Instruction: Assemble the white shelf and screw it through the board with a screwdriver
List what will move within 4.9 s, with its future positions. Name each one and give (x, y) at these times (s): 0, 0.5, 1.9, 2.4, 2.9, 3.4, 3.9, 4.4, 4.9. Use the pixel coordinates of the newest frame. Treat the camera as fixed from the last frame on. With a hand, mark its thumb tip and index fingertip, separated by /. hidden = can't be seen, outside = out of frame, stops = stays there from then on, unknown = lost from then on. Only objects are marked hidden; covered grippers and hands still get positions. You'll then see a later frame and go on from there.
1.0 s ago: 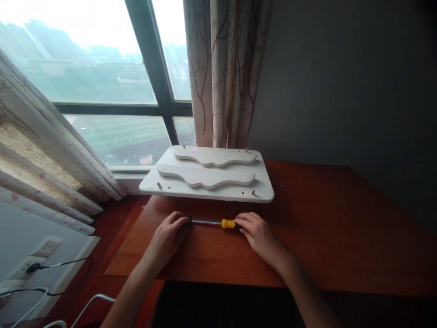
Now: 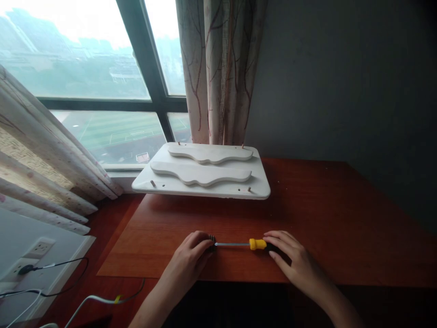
white board with caster wheels: (204, 169) (204, 169) (231, 188) (234, 190) (236, 191) stops
left hand: (210, 248)/(216, 245) (151, 194)/(151, 183) (179, 209)/(182, 206) (182, 215)/(185, 209) (182, 217)/(184, 211) (208, 257)/(215, 248) (209, 249)/(216, 242) (209, 254)/(217, 246) (210, 255)/(216, 247)
right hand: (274, 251)/(262, 241) (258, 199)/(254, 195) (290, 213)/(286, 212) (295, 219)/(291, 216) (298, 224)/(294, 218) (290, 256)/(282, 246) (283, 252)/(274, 241) (286, 260)/(277, 249) (286, 260)/(277, 245)

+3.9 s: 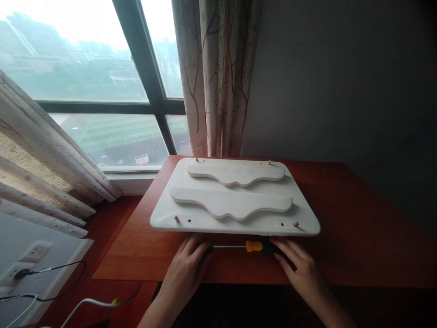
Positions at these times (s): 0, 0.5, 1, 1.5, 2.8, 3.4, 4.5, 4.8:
white scalloped shelf rail: (236, 173) (236, 173) (236, 173) (236, 173) (236, 172) (235, 164) (234, 150) (233, 151)
left hand: (206, 252)/(212, 245) (205, 256)/(213, 249) (206, 257)/(212, 250) (189, 245)/(199, 236) (197, 174)/(196, 170) (195, 164)/(199, 160) (201, 149)/(199, 149) (201, 150)/(198, 149)
right hand: (279, 254)/(270, 242) (282, 262)/(273, 250) (282, 262)/(273, 246) (303, 243)/(294, 231) (275, 178)/(275, 172) (276, 169)/(271, 163) (269, 153)/(269, 152) (268, 153)/(269, 153)

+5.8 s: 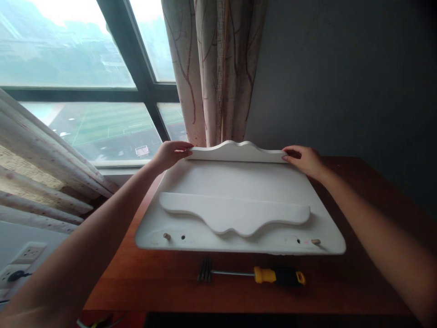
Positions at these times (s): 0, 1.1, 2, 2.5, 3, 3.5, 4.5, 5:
white scalloped shelf rail: (235, 213) (235, 213) (234, 212) (235, 210) (235, 208) (236, 194) (240, 205) (241, 213)
left hand: (196, 153)/(193, 148) (193, 157)/(192, 149) (174, 216)/(173, 206) (176, 209)/(176, 202) (178, 207)/(180, 198) (178, 193)/(181, 183) (180, 204)/(182, 201) (178, 214)/(180, 210)
right hand: (283, 157)/(281, 152) (282, 161)/(277, 154) (302, 222)/(301, 211) (299, 217)/(298, 210) (297, 216)/(294, 208) (296, 206)/(290, 193) (308, 210)/(298, 213) (312, 218)/(301, 217)

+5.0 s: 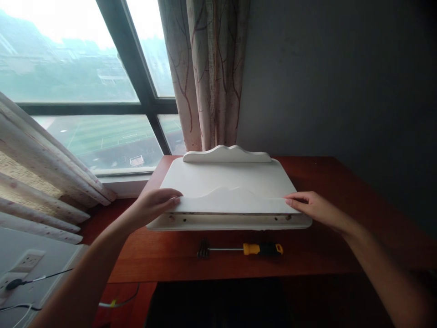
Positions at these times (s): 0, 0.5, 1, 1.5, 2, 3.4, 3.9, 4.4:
white scalloped shelf rail: (231, 201) (233, 204) (231, 204) (232, 215) stops
left hand: (181, 201)/(182, 201) (180, 204)/(182, 202) (177, 207)/(179, 198) (173, 220)/(175, 211) stops
right hand: (284, 200)/(279, 202) (284, 200)/(279, 201) (288, 203)/(282, 200) (296, 218)/(292, 211) (295, 219)/(289, 211) stops

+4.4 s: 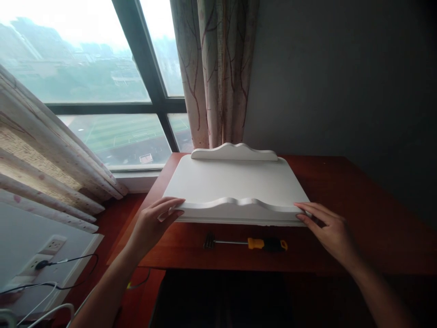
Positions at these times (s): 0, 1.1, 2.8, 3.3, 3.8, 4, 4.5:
white board with caster wheels: (235, 188) (235, 188) (236, 157) (236, 169) (237, 181) stops
white scalloped shelf rail: (238, 208) (237, 208) (237, 222) stops
left hand: (183, 213)/(185, 204) (182, 212)/(184, 203) (174, 161)/(173, 158) unknown
right hand: (300, 215)/(294, 206) (299, 217)/(295, 207) (295, 168)/(296, 166) unknown

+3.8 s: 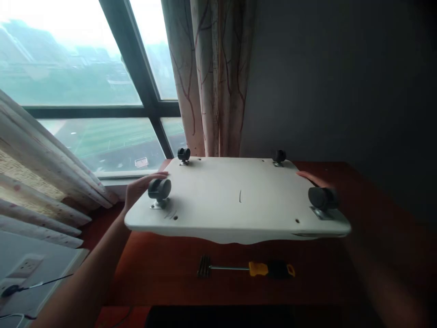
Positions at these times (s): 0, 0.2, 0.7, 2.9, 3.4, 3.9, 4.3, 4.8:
left hand: (164, 191)/(163, 180) (167, 190)/(166, 180) (169, 192)/(167, 179) (153, 201)/(161, 195) (146, 202)/(155, 199) (161, 263)/(163, 261) (199, 277)/(205, 269) (204, 276)/(210, 266)
right hand: (305, 187)/(298, 175) (305, 188)/(296, 177) (303, 189)/(295, 177) (317, 201)/(308, 194) (320, 203)/(311, 197) (345, 255)/(334, 243) (275, 281)/(268, 262) (276, 274)/(268, 265)

